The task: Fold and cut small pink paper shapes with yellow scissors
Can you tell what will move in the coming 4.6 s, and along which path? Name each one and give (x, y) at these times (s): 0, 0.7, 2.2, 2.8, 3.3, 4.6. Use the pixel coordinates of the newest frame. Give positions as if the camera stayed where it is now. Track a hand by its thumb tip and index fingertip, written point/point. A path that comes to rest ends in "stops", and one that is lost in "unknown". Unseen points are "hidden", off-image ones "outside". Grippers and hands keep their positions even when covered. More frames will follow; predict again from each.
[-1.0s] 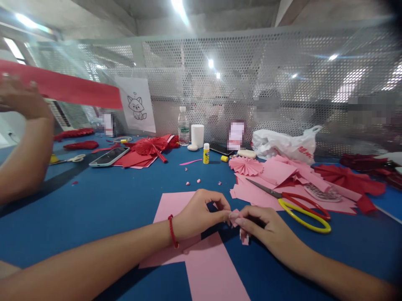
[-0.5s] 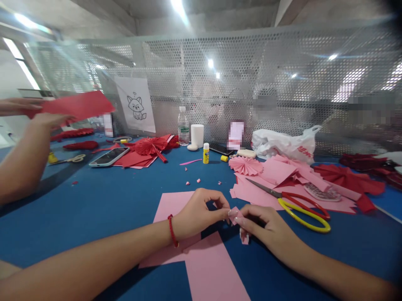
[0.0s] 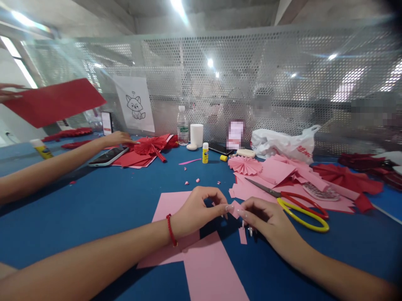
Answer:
tiny folded pink paper piece: (187, 182) (187, 182) (190, 185) (193, 185) (246, 210) (245, 209)
left hand: (235, 206)/(227, 212) (241, 213)/(234, 212) (194, 175)/(195, 173) (196, 172)/(196, 174) (247, 209)/(235, 206) (237, 206)/(235, 201)
right hand: (237, 209)/(240, 218) (235, 213)/(238, 218) (234, 216)/(241, 221) (237, 212)/(239, 214) (245, 217)/(238, 205) (245, 215)/(236, 209)

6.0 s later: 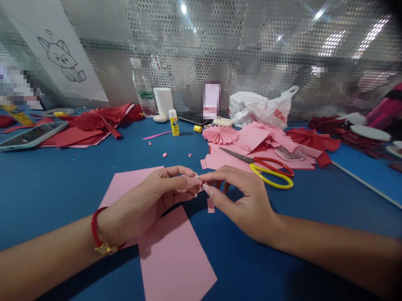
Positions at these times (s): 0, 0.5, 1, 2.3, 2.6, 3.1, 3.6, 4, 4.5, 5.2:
left hand: (199, 181)/(198, 180) (200, 180)/(197, 178) (202, 179)/(198, 179) (202, 178)/(193, 176) (204, 180)/(196, 177) (207, 182)/(197, 176) (206, 183)/(200, 182) (206, 184)/(200, 184) stops

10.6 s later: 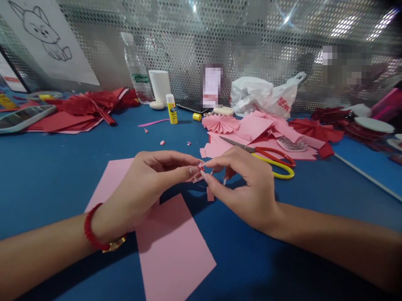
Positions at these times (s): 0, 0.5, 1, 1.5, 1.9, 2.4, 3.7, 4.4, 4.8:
tiny folded pink paper piece: (201, 166) (203, 166) (205, 171) (205, 172) (205, 172) (205, 173) (208, 192) stops
left hand: (202, 169)/(204, 164) (203, 173)/(204, 165) (201, 175)/(204, 169) (200, 172)/(202, 170) (206, 169)/(203, 174) (207, 173)/(202, 176) (207, 191)/(202, 193) (207, 190)/(197, 197) (203, 193)/(201, 188)
right hand: (208, 171)/(205, 168) (209, 168)/(208, 167) (211, 175)/(210, 177) (208, 173)/(206, 176) (212, 173)/(208, 178) (209, 174)/(204, 176) (216, 201)/(207, 201) (219, 200)/(203, 195) (218, 194)/(210, 196)

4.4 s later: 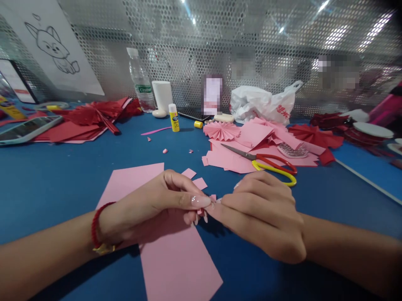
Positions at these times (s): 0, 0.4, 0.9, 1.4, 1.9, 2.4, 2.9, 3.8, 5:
tiny folded pink paper piece: (212, 201) (212, 202) (209, 197) (209, 193) (206, 188) (206, 191) (201, 189) (160, 147) (160, 147)
left hand: (212, 202)/(202, 209) (209, 205)/(205, 200) (207, 198)/(200, 190) (207, 190)/(202, 188) (207, 191)/(207, 169) (210, 191)/(210, 171) (210, 186)/(210, 167) (159, 133)/(160, 135) (203, 191)/(197, 196)
right hand: (224, 212)/(208, 207) (223, 206)/(215, 208) (222, 200)/(221, 203) (217, 195)/(217, 197) (207, 193)/(205, 188) (206, 189)/(207, 189) (199, 197)/(205, 181) (206, 197)/(201, 181) (199, 193)/(200, 193)

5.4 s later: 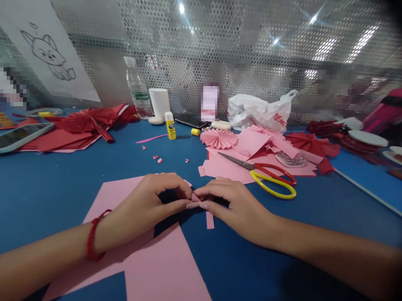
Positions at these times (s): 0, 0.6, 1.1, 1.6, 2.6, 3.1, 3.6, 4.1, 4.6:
small pink paper square: (197, 199) (190, 214) (191, 223) (183, 224) (192, 232) (191, 216) (194, 218) stops
left hand: (198, 201)/(194, 204) (195, 200)/(186, 220) (196, 204)/(184, 228) (199, 205)/(177, 226) (193, 223)/(189, 236) (188, 215)/(188, 227) (190, 215)/(191, 229) (193, 218)/(193, 232) (194, 224)/(194, 234)
right hand: (200, 203)/(192, 204) (196, 217)/(185, 173) (189, 234)/(182, 179) (195, 226)/(193, 223) (195, 237)/(194, 237) (189, 219)/(197, 221) (188, 227)/(201, 219) stops

